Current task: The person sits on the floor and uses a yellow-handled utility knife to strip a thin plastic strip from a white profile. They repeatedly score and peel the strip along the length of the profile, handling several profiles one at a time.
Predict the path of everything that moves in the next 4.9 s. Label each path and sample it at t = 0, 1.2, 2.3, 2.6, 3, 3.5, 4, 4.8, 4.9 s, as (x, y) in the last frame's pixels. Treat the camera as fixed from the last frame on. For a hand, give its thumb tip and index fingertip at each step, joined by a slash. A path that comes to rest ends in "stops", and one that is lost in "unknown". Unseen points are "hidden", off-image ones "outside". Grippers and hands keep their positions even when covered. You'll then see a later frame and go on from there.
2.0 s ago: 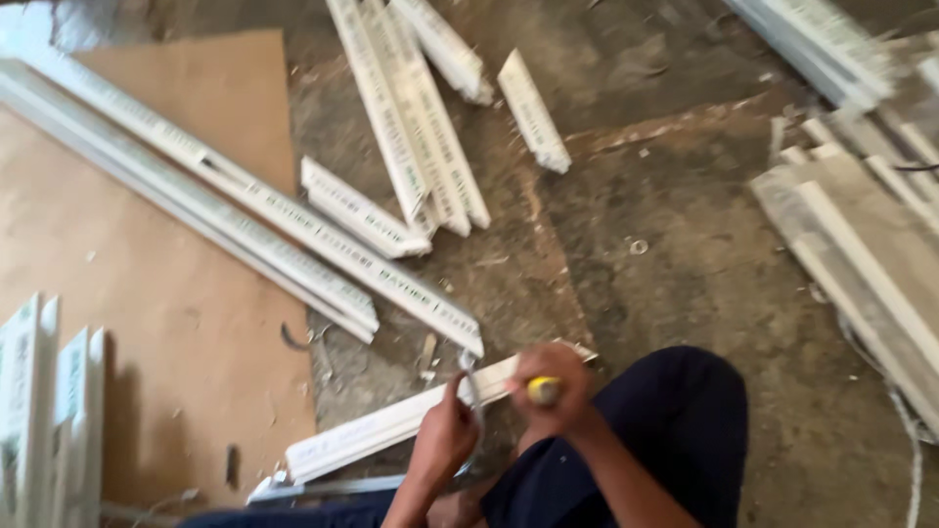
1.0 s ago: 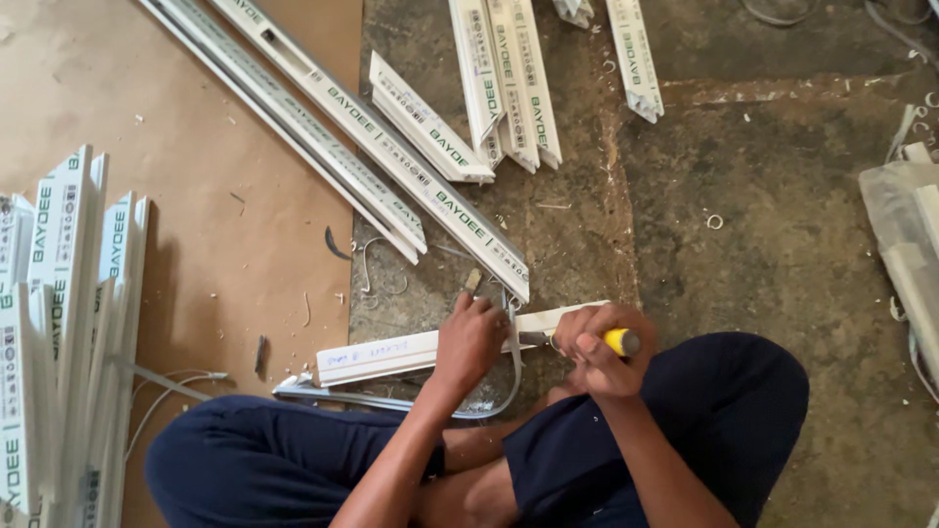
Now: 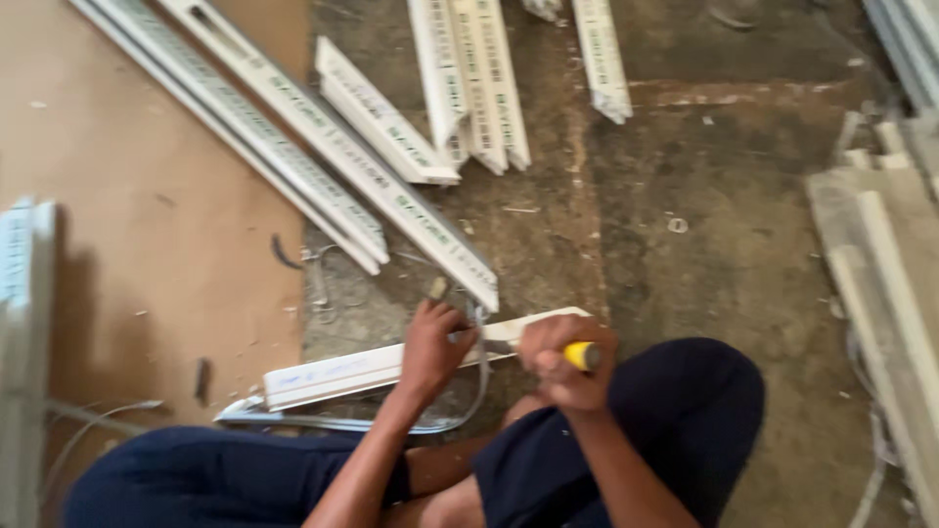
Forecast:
yellow-handled chisel knife: (552, 352) (550, 336) (529, 344) (543, 341) (530, 338) (517, 329) (555, 339) stops
long grey flexible plastic strip: (449, 424) (453, 430) (456, 429) (459, 432) (459, 432) (459, 432) (468, 420) stops
left hand: (474, 333)/(465, 330) (475, 336)/(473, 333) (475, 333)/(472, 331) (507, 373)/(511, 330) (509, 351)/(516, 332) (505, 347)/(509, 326) (490, 315)/(482, 307) (497, 312)/(488, 310) (497, 312)/(488, 311)
right hand: (545, 356)/(553, 364) (573, 340)/(576, 343) (530, 342)/(536, 352) (536, 338)/(540, 351) (651, 407)/(604, 271) (472, 298)/(478, 257) (582, 304)/(575, 324) (599, 327)/(589, 344) (594, 327)/(585, 343)

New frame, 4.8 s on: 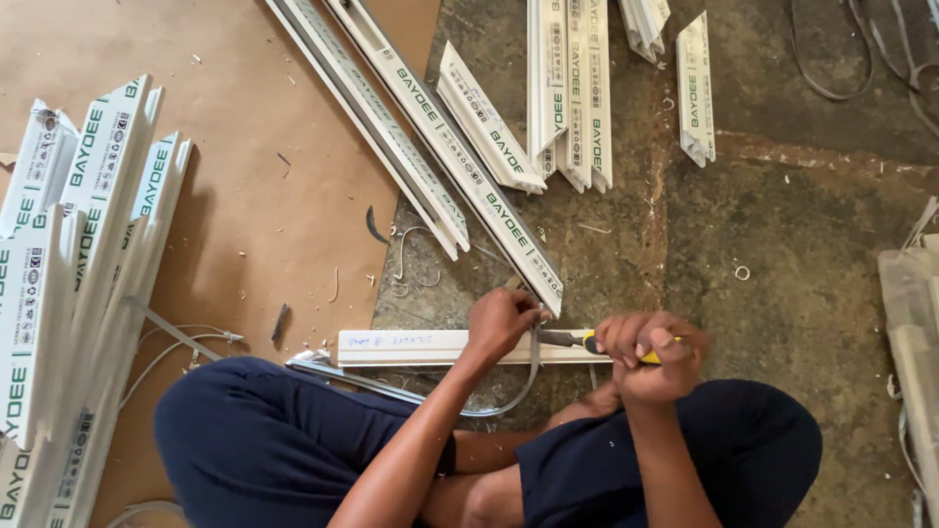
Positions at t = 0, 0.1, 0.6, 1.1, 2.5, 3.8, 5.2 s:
yellow-handled chisel knife: (609, 343) (609, 344) (603, 343) (598, 341) hidden (617, 343) (551, 352)
long grey flexible plastic strip: (496, 411) (498, 411) (498, 411) (499, 411) (538, 416) (520, 413) (530, 407)
left hand: (546, 315)/(537, 312) (546, 315)/(536, 312) (547, 317)/(535, 313) (546, 316)/(536, 313) outside (561, 319)/(546, 321) (494, 324)/(494, 315)
right hand: (662, 339)/(647, 355) (658, 338)/(643, 354) (648, 330)/(633, 350) (654, 328)/(635, 348) (646, 341)/(640, 338) (647, 326)/(637, 351) (593, 350)/(593, 362)

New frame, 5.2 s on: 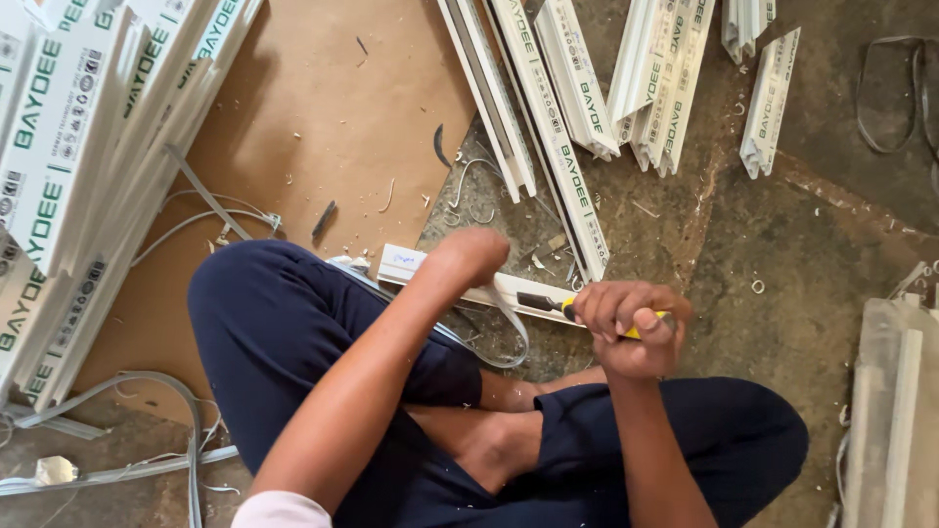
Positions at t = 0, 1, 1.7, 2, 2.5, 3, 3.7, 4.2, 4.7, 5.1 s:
yellow-handled chisel knife: (590, 312) (551, 291) (564, 271) (568, 265) (606, 271) (588, 259) (573, 242) (568, 238) (565, 247) (566, 258)
left hand: (484, 275)/(485, 267) (501, 264)/(504, 266) (505, 273)/(491, 261) (502, 272)/(488, 263) (499, 266)/(502, 263) (503, 269)/(506, 265) (500, 261)/(506, 262) (498, 263)/(499, 260) stops
right hand: (642, 319)/(624, 332) (585, 298)/(583, 313) (569, 266)/(568, 272) (534, 258)/(535, 262) (517, 286)/(520, 279) (512, 281)/(517, 278) (512, 281)/(520, 280) (507, 281)/(509, 279) (507, 285)/(510, 281) (508, 292)/(514, 290)

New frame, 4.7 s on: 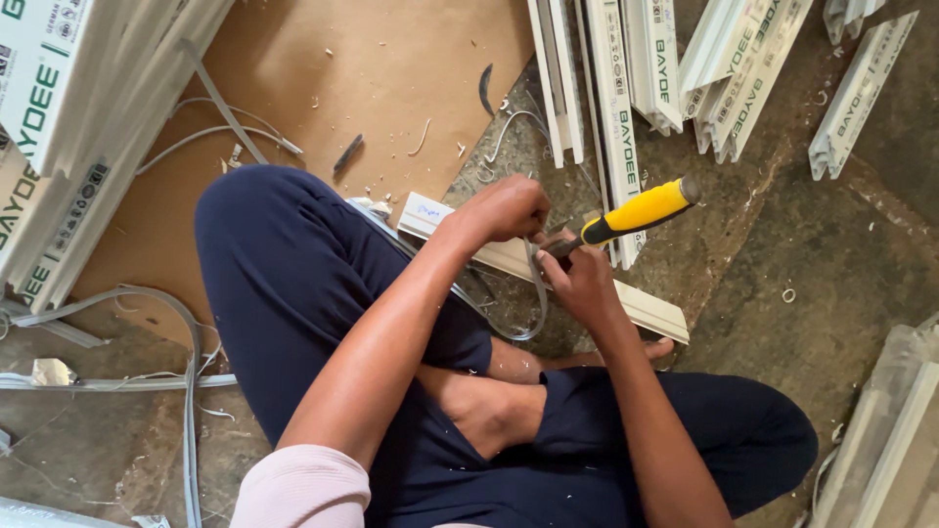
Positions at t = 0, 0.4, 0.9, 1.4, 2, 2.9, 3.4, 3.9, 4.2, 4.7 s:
yellow-handled chisel knife: (613, 223) (613, 236) (637, 227) (646, 227) (644, 220) (638, 224) (651, 207) (552, 190) (538, 190) (534, 195)
long grey flexible plastic strip: (522, 336) (520, 334) (517, 327) (521, 321) (519, 320) (522, 314) (520, 311) stops
left hand: (532, 224)/(533, 225) (532, 225)/(529, 223) (528, 236)/(529, 218) (529, 220)/(542, 201) (540, 226)/(534, 221) (510, 229)/(511, 226) (511, 227)/(519, 222) (510, 226)/(515, 223) (513, 223)/(519, 215) (514, 221)/(514, 222)
right hand: (541, 254)/(544, 249) (542, 261)/(548, 259) (548, 258)/(549, 255) (554, 252)/(554, 249) (553, 253)/(552, 248) (552, 249)/(552, 247) (570, 250)/(562, 246) (539, 247)/(551, 229) (552, 238)/(554, 231) (544, 245)/(550, 233)

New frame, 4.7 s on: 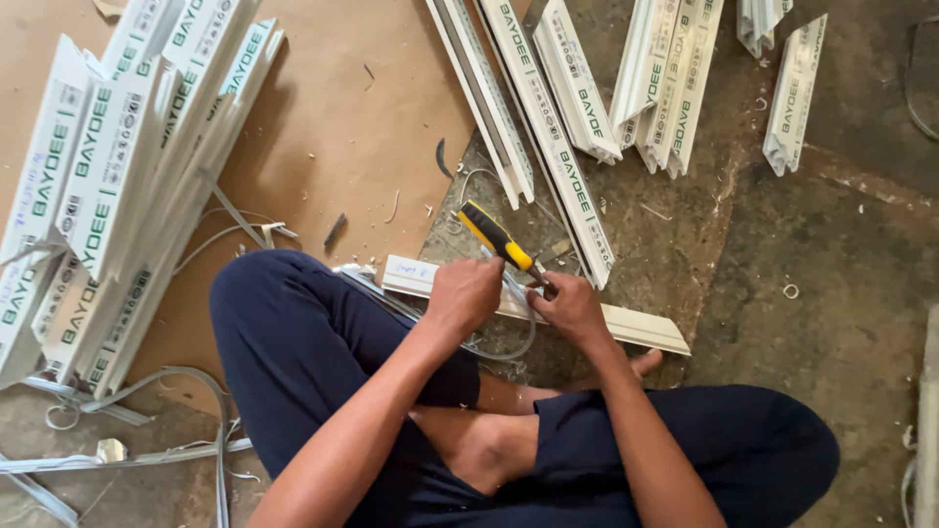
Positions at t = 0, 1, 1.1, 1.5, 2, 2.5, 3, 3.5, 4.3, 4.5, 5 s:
yellow-handled chisel knife: (511, 251) (519, 236) (536, 226) (642, 198) (742, 218) (545, 228) (560, 232) (589, 251) (578, 263) stops
long grey flexible plastic strip: (509, 356) (510, 364) (514, 364) (525, 329) (497, 326) (512, 347) (509, 358) stops
thin grey plastic sliver: hidden hidden hidden (609, 255) (636, 259) (663, 264) stops
left hand: (490, 275)/(491, 276) (514, 274)/(507, 274) (519, 276)/(512, 274) (533, 295)/(530, 287) (501, 271)/(494, 269) (503, 283)/(504, 281) (492, 289)/(499, 284) (491, 291)/(501, 285) (496, 294)/(504, 291) stops
right hand: (528, 293)/(533, 281) (538, 268)/(548, 258) (554, 259)/(564, 251) (635, 244)/(642, 240) (690, 246)/(678, 261) (536, 272)/(534, 270) (555, 276)/(540, 275) (534, 289)/(542, 281) (523, 276)/(533, 273) stops

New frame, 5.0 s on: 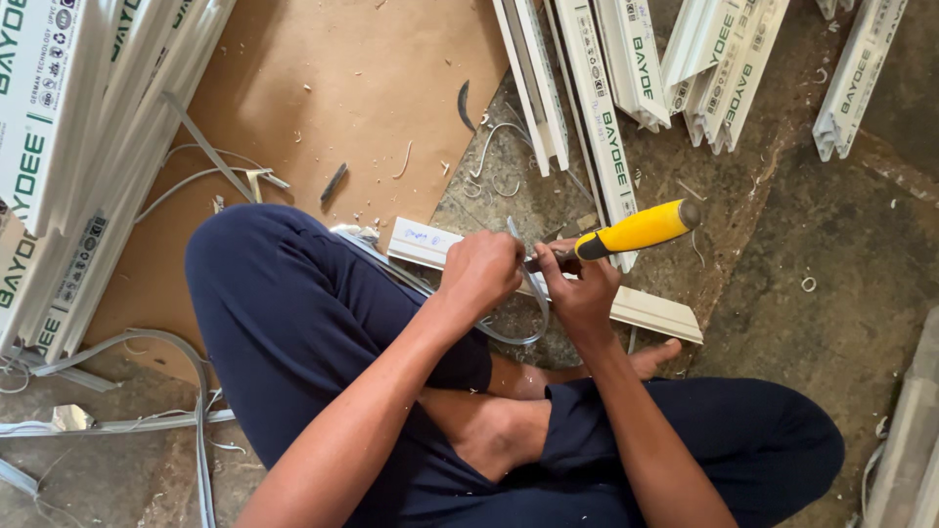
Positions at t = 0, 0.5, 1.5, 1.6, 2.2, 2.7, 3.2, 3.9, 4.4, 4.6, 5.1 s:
yellow-handled chisel knife: (605, 242) (603, 242) (599, 274) (599, 270) (587, 233) (578, 219) (581, 237) (620, 246) (654, 245) (647, 246) (630, 252)
left hand: (512, 266)/(516, 262) (511, 267)/(515, 263) (524, 249)/(504, 233) (525, 251)/(501, 235) (525, 249)/(506, 252) (524, 242)/(505, 240) (526, 236)/(503, 235) (527, 248)/(501, 242) (540, 231)/(533, 225) (533, 234)/(522, 220) (527, 233)/(528, 216)
right hand: (539, 250)/(551, 248) (539, 248)/(551, 247) (527, 273)/(535, 267) (526, 275)/(534, 269) (526, 273)/(540, 271) (526, 273)/(542, 273) (530, 284)/(552, 287) (542, 276)/(547, 275) (562, 265)/(562, 262) (555, 267)/(554, 263) (547, 272)/(548, 269)

